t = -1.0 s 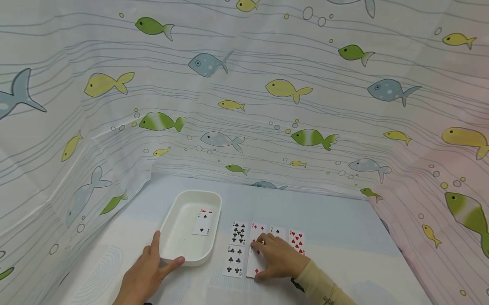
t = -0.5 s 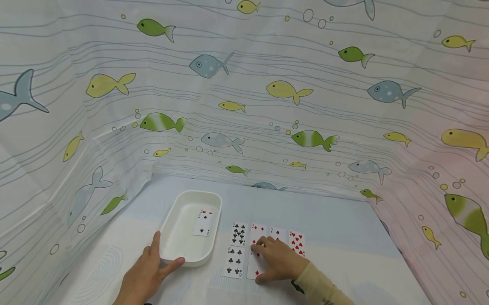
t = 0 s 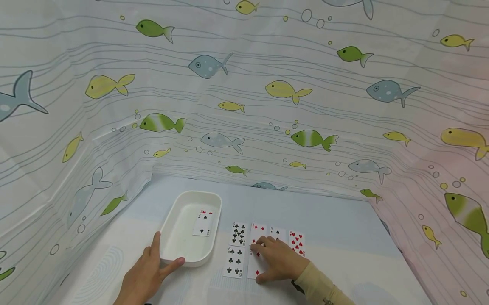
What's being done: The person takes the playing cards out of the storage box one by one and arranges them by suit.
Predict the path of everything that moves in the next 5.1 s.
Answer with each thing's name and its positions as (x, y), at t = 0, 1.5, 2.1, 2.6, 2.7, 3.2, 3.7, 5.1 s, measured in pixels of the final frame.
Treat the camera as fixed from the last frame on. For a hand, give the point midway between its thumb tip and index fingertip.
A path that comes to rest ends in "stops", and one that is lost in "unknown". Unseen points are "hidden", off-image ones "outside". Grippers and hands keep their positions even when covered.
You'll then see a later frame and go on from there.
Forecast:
right hand: (249, 265) (221, 221) (208, 211) (198, 207) (197, 207) (192, 210) (193, 220) (194, 224)

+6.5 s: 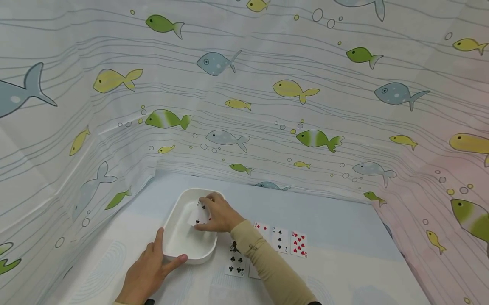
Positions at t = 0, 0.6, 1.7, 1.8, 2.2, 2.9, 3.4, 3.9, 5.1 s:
two of spades card: (200, 214) (207, 212) (242, 238) (245, 240) (259, 246) (275, 257) (280, 264) (282, 267) (283, 275)
right hand: (192, 214) (199, 211) (233, 237) (236, 239) (249, 246) (268, 256) (272, 265) (274, 268) (263, 251)

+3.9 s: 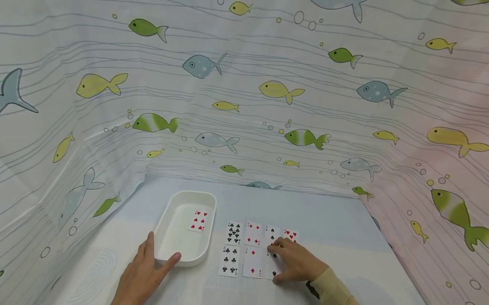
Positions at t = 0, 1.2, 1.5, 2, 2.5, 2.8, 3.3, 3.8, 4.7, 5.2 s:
right hand: (266, 266) (256, 250) (248, 243) (226, 235) (215, 221) (209, 212) (203, 209) (196, 206) (189, 212) (192, 219)

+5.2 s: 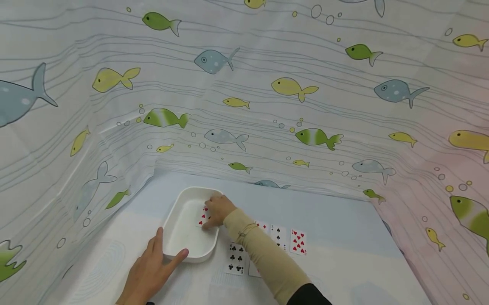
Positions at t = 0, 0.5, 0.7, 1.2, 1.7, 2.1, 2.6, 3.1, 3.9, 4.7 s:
six of hearts card: (206, 217) (205, 217) (205, 217) (205, 217) (202, 216) (202, 216) (201, 214) (203, 215) (214, 218) (242, 222)
right hand: (199, 217) (198, 218) (199, 218) (198, 217) (195, 215) (194, 215) (193, 214) (194, 213) (206, 218) (233, 222)

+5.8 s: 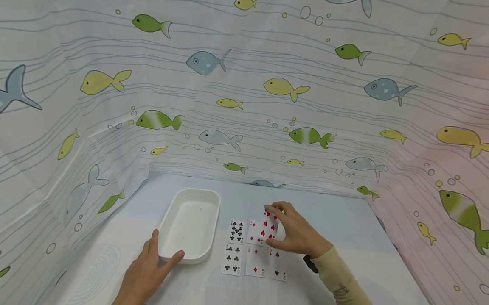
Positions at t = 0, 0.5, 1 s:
six of hearts card: (269, 226) (283, 242) (295, 260)
right hand: (261, 226) (276, 241) (288, 260)

